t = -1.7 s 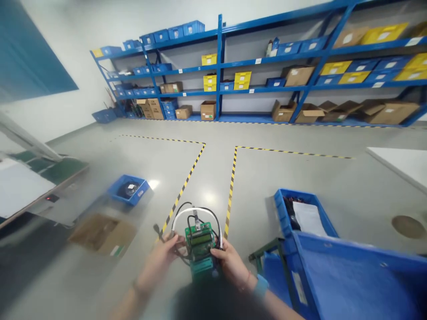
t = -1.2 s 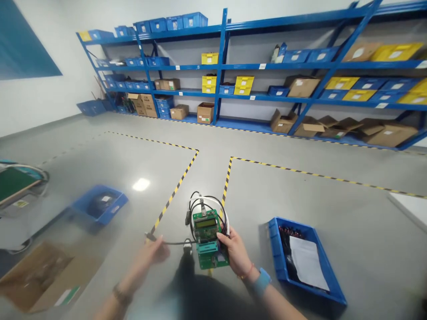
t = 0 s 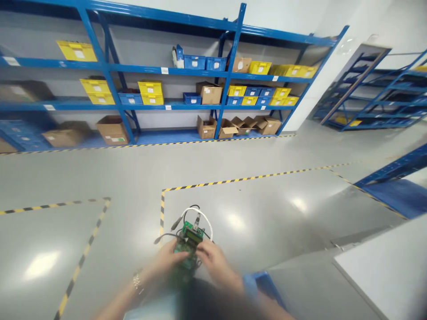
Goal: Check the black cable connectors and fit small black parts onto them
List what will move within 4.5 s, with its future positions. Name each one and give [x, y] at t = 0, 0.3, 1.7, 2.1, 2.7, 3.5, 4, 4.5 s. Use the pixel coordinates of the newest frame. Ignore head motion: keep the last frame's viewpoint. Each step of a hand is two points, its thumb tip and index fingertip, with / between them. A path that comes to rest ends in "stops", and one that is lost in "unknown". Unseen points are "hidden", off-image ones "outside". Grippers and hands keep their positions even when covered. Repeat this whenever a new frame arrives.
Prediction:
green circuit board tester with cables: [189, 246] [201, 184] [308, 112] [334, 112] [324, 103] [363, 108] [370, 109] [402, 107]
left hand: [190, 253]/[193, 240] [195, 181]/[197, 180] [309, 108]/[312, 111] [335, 107]/[337, 108] [324, 103]/[326, 101] [360, 109]/[359, 111] unknown
right hand: [199, 248]/[198, 250] [267, 180]/[271, 182] [317, 111]/[314, 114] [336, 111]/[330, 112] [363, 112]/[362, 115] [377, 104]/[376, 106] [391, 111]/[387, 113] [421, 105]/[416, 107]

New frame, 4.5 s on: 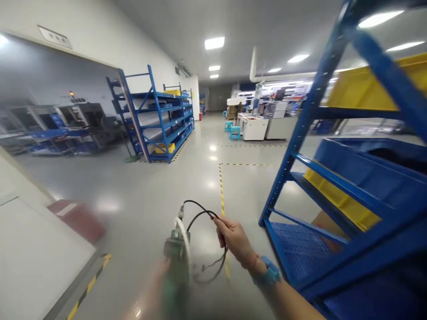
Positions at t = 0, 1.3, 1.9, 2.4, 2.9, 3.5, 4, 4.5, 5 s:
green circuit board tester with cables: [177, 267] [209, 134] [215, 126] [215, 122] [215, 119] [221, 115] [220, 115] [224, 113] [224, 113]
left hand: [173, 261]/[181, 255] [208, 132]/[208, 131] [214, 127]/[214, 127] unknown
right hand: [214, 220]/[212, 231] [221, 132]/[220, 136] [219, 124]/[218, 126] unknown

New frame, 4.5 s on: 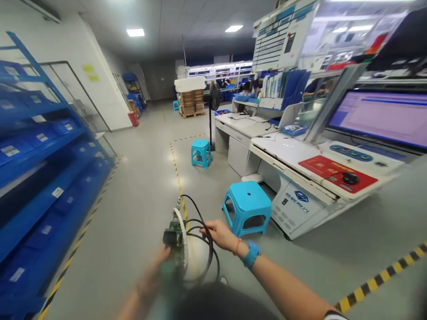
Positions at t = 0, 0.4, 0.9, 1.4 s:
green circuit board tester with cables: [175, 252] [173, 172] [185, 142] [211, 120]
right hand: [199, 233]/[202, 238] [183, 162]/[184, 165] [195, 137]/[194, 140] [217, 120]/[217, 122]

